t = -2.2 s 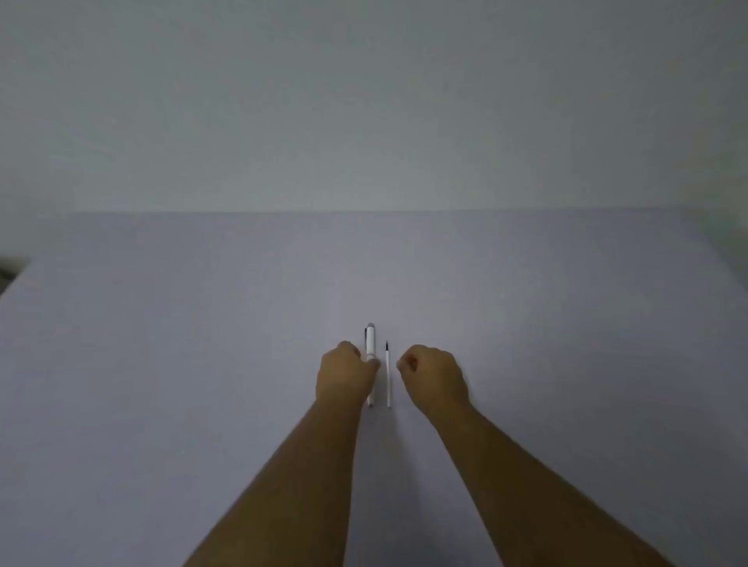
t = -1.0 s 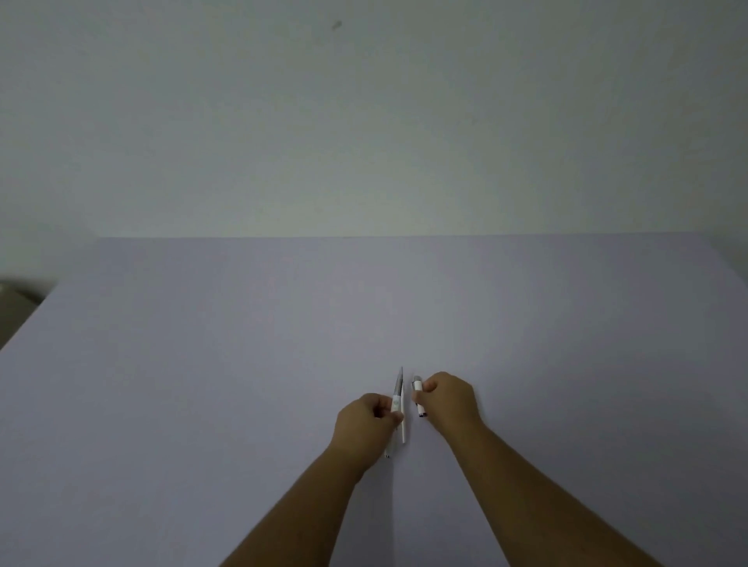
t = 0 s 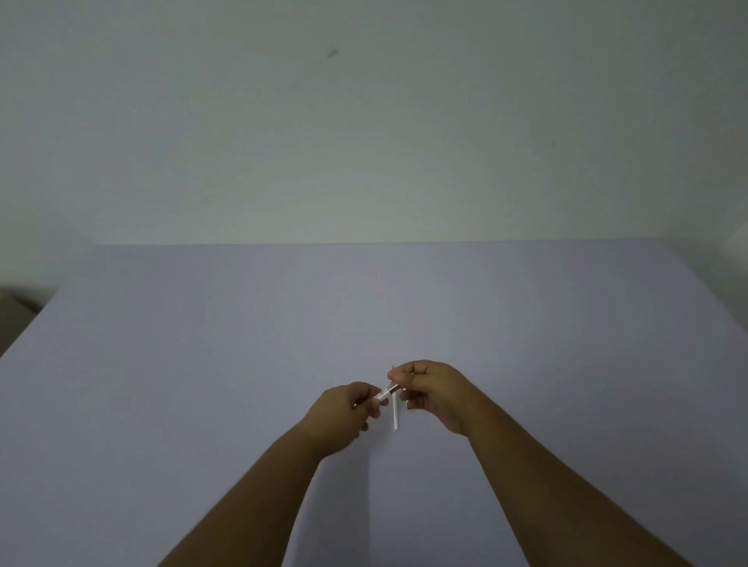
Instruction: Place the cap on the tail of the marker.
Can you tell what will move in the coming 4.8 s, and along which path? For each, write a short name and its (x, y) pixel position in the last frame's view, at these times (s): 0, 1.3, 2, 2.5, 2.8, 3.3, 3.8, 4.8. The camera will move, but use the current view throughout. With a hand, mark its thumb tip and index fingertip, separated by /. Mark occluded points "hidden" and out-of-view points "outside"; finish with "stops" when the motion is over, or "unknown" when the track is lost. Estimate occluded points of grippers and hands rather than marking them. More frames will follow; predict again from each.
silver pen grip tip: (395, 387) (399, 392) (408, 391) (402, 392) (411, 383) (405, 384) (410, 380) (417, 389)
left hand: (373, 396)/(385, 402) (374, 384)/(383, 390) (375, 386)/(381, 392) (374, 386)/(381, 392) (392, 383)/(382, 390) (388, 380)/(379, 383) (393, 385)/(389, 378) (377, 377)/(381, 382)
right hand: (391, 376)/(390, 382) (396, 384)/(401, 393) (401, 397)/(401, 390) (401, 384)/(403, 391) (401, 395)/(401, 387) (403, 385)/(405, 382) (409, 388)/(407, 378) (429, 394)/(431, 388)

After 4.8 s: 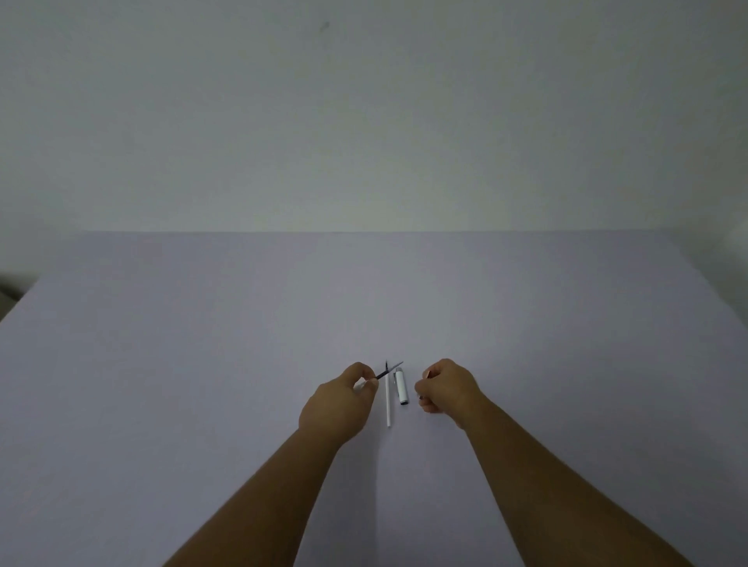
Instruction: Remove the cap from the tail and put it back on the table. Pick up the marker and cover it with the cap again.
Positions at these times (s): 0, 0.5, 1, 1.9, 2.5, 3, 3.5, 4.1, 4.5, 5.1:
white pen barrel: (358, 387) (363, 388) (367, 389) (358, 392) (354, 397) (344, 411) (359, 410) (363, 404) (355, 394) (349, 395)
black and yellow ink refill: (379, 376) (379, 381) (382, 380) (413, 391) stops
white ink refill: (388, 395) (388, 395) (388, 395) (388, 395) (387, 393) (391, 386) (397, 384) (384, 389) (371, 383) (365, 387)
left hand: (370, 374)/(374, 379) (371, 376)/(375, 384) (377, 377)/(379, 385) (357, 389)/(365, 382) (358, 392)/(361, 387) (349, 407)/(352, 405) (369, 403)/(372, 400) (371, 396)/(377, 392) (370, 378)/(373, 383) (362, 381)/(366, 384)
right hand: (424, 390)/(426, 385) (410, 389)/(417, 388) (417, 379)/(415, 375) (422, 373)/(423, 381) (384, 399)/(397, 396) (384, 404)/(383, 416) (382, 396)/(377, 397) (405, 374)/(396, 382) (422, 361)/(418, 371) (410, 371)/(414, 383)

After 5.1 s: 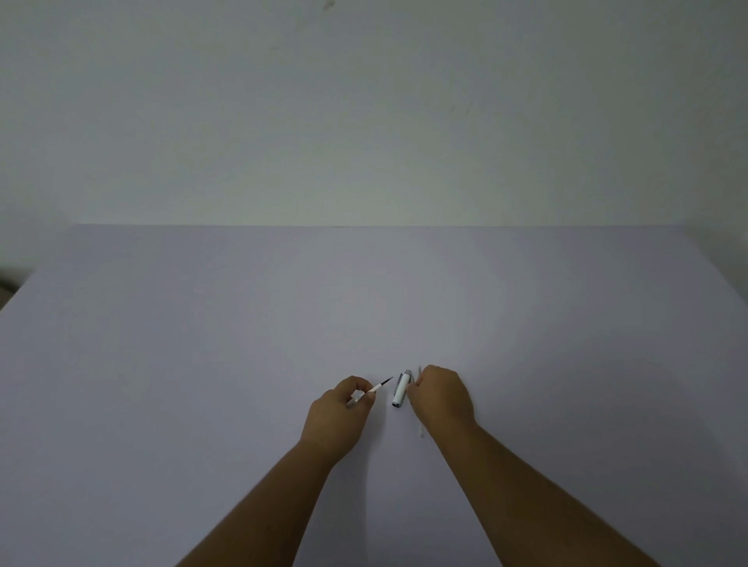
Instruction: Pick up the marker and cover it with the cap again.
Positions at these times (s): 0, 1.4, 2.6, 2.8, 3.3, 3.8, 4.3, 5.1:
white pen barrel: (355, 400) (373, 410) (393, 404) (396, 405) (397, 407) (398, 411) (398, 412) (405, 408)
silver pen grip tip: hidden (416, 386) (427, 401) (432, 401) (438, 404) (433, 408) (431, 409) (439, 407)
white ink refill: (372, 390) (388, 402) hidden hidden hidden hidden hidden hidden
left hand: (369, 386)/(373, 388) (395, 401)/(396, 400) (416, 402)/(410, 384) (417, 402)/(412, 384) (417, 408)/(410, 386) (415, 409)/(411, 392) (420, 413)/(414, 398) (424, 407)/(419, 396)
right hand: (417, 374)/(421, 385) (412, 397)/(407, 390) (424, 391)/(426, 403) (427, 382)/(434, 422) (428, 408)/(433, 412) (429, 395)/(432, 425) (427, 406)/(432, 421) (434, 393)/(439, 423)

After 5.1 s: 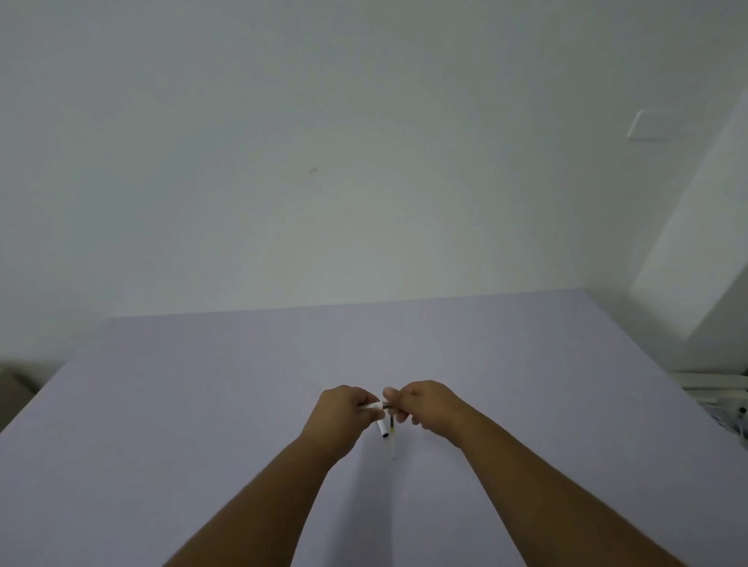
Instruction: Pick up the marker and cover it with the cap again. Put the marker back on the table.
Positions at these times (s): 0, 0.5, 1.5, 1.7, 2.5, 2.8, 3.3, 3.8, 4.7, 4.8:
white pen barrel: (368, 407) (369, 407) (351, 407) (345, 426) (355, 436) (361, 439) (365, 445) (366, 446) (374, 444) (375, 445)
white pen cap with clip: (382, 426) (382, 426) (382, 426) (382, 426) (370, 375) (366, 396) (370, 400) (364, 406) (371, 408) (372, 409)
silver pen grip tip: (390, 404) (390, 406) (368, 388) (349, 392) (359, 401) hidden hidden hidden hidden hidden
left hand: (380, 403)/(378, 400) (381, 403)/(380, 399) (356, 401)/(362, 404) (353, 414)/(355, 411) (361, 425)/(362, 421) (367, 426)/(368, 423) (370, 429)/(370, 426) (370, 433)/(371, 431) (374, 431)/(370, 424) (375, 431)/(370, 425)
right hand: (384, 390)/(390, 412) (385, 403)/(389, 415) (400, 379)/(405, 392) (396, 405)/(390, 416) (370, 367)/(367, 368) (365, 387)/(362, 388) (367, 393)/(366, 397) (382, 391)/(382, 400) (389, 435)/(387, 439) (388, 435)/(387, 439)

